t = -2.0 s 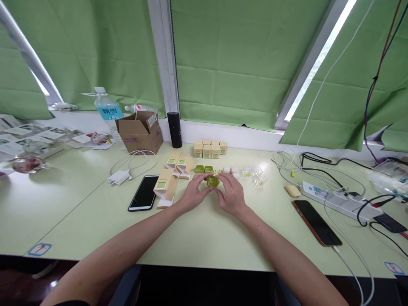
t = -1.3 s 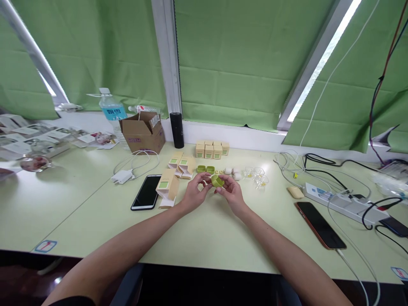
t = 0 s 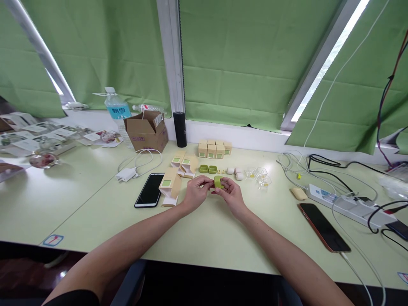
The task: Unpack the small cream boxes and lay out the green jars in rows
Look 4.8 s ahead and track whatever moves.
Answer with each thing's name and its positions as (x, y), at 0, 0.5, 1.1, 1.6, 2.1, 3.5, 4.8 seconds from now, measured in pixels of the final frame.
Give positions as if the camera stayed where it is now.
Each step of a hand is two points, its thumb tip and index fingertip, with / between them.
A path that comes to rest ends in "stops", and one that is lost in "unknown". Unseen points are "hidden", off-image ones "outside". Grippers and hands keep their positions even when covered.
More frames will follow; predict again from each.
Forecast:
left hand: (211, 183)/(214, 185) (210, 184)/(214, 187) (215, 188)/(215, 176) (219, 192)/(218, 181) (218, 195)/(221, 185) (210, 187)/(212, 183) (209, 184)/(211, 189)
right hand: (215, 189)/(218, 180) (213, 190)/(217, 181) (217, 189)/(217, 176) (222, 192)/(218, 179) (222, 187)/(218, 190) (227, 178)/(225, 180) (227, 191)/(225, 192)

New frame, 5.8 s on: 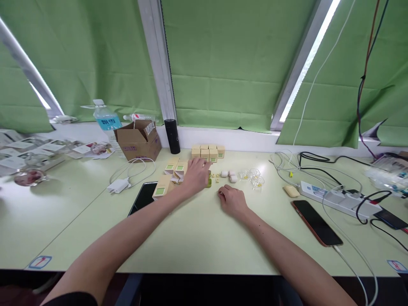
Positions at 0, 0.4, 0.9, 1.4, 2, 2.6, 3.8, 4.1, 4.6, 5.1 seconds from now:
small cream box with green label: (214, 156) (214, 156) (213, 154) (214, 192) (214, 196) (212, 198) (214, 197) (215, 193) stops
left hand: (207, 172)/(212, 167) (209, 163)/(212, 153) (212, 159)/(216, 154) (216, 198)/(210, 186) (214, 207)/(211, 192) (211, 203)/(213, 192) (209, 204)/(214, 191) (208, 201)/(212, 191) (210, 201)/(214, 185) (210, 201)/(215, 185)
right hand: (222, 195)/(220, 196) (222, 195)/(220, 196) (221, 195)/(219, 195) (232, 184)/(228, 184) (227, 190)/(224, 186) (219, 200)/(217, 183) (225, 197)/(224, 180) (227, 186)/(230, 176) (229, 190)/(221, 188) (219, 196)/(224, 204)

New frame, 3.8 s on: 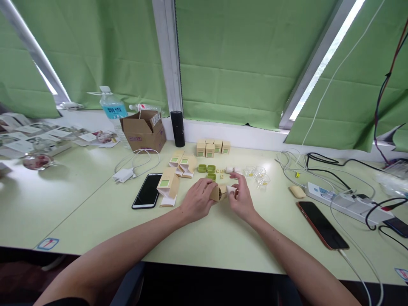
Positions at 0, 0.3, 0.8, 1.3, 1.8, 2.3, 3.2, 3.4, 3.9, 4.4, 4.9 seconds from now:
small cream box with green label: (219, 192) (219, 188) (219, 188) (217, 189) (216, 190) (211, 181) (216, 183) (219, 185) (227, 178) (224, 180) (222, 184)
green translucent jar: hidden hidden (218, 187) (219, 189) (223, 191) (234, 182) (224, 195) stops
clear plastic wrapper: hidden hidden hidden hidden hidden (232, 184) hidden hidden (224, 197) stops
left hand: (212, 199)/(218, 186) (212, 196)/(216, 186) (214, 196)/(220, 180) (214, 196)/(220, 180) (214, 196)/(222, 182) (209, 189)/(211, 173) (206, 175)/(211, 176) (208, 178)/(213, 179) (215, 190)/(212, 174) (216, 192)/(213, 176) (216, 196)/(211, 179)
right hand: (230, 193)/(229, 176) (233, 182)/(235, 172) (234, 186)/(226, 183) (224, 191)/(229, 199) (224, 188)/(226, 191) (239, 175)/(240, 179) (223, 192)/(221, 182) (219, 194)/(220, 180) (228, 186)/(227, 179) (226, 187)/(225, 181) (224, 188)/(226, 182)

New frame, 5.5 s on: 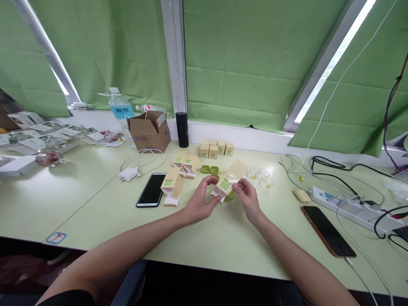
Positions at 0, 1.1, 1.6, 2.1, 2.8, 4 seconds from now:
small cream box with green label: (228, 183) (225, 182) (224, 182) (204, 166) (194, 166) (185, 179)
left hand: (220, 196)/(216, 181) (219, 192)/(218, 184) (222, 190)/(220, 183) (204, 171)/(197, 173) (191, 171)/(189, 157) (196, 208)/(197, 196)

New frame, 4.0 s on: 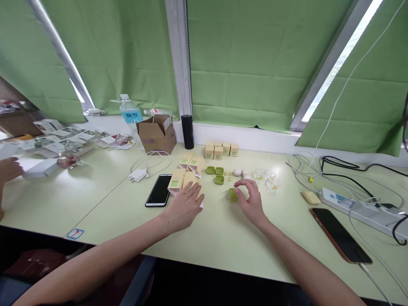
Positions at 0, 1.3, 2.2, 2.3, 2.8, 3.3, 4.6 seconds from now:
green translucent jar: (233, 196) (234, 194) (238, 188) (235, 190) (221, 176) (224, 180) (227, 182)
clear plastic wrapper: (231, 198) (233, 195) (233, 194) (236, 195) (232, 196) (261, 186) (260, 185)
left hand: (202, 208)/(203, 197) (230, 201)/(232, 185) (232, 198)/(235, 182) (232, 196)/(235, 184) (222, 179)/(218, 172) (225, 184)/(222, 176) (229, 186)/(225, 182)
right hand: (237, 189)/(236, 187) (237, 193)/(236, 192) (240, 183)/(241, 186) (239, 184)/(240, 187) (235, 197)/(233, 198) (267, 188)/(261, 189) (233, 193)/(231, 186)

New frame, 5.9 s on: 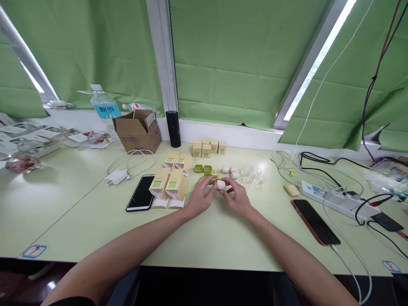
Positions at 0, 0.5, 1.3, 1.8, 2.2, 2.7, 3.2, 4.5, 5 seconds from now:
white rounded jar insert: (221, 184) (221, 185) (220, 187) (221, 186) (223, 185) (233, 173) (228, 173) hidden hidden
left hand: (216, 185)/(217, 177) (217, 186)/(218, 181) (215, 186)/(218, 185) (217, 188)/(219, 182) (221, 191)/(220, 182) (217, 189)/(215, 179) (218, 193)/(218, 183) (219, 189)/(220, 176) (217, 185)/(217, 183)
right hand: (221, 191)/(220, 181) (220, 191)/(217, 181) (220, 191)/(215, 184) (221, 189)/(218, 182) (223, 188)/(220, 182) (233, 176)/(232, 170) (228, 176)/(224, 173) (222, 192)/(220, 178) (224, 191)/(224, 176)

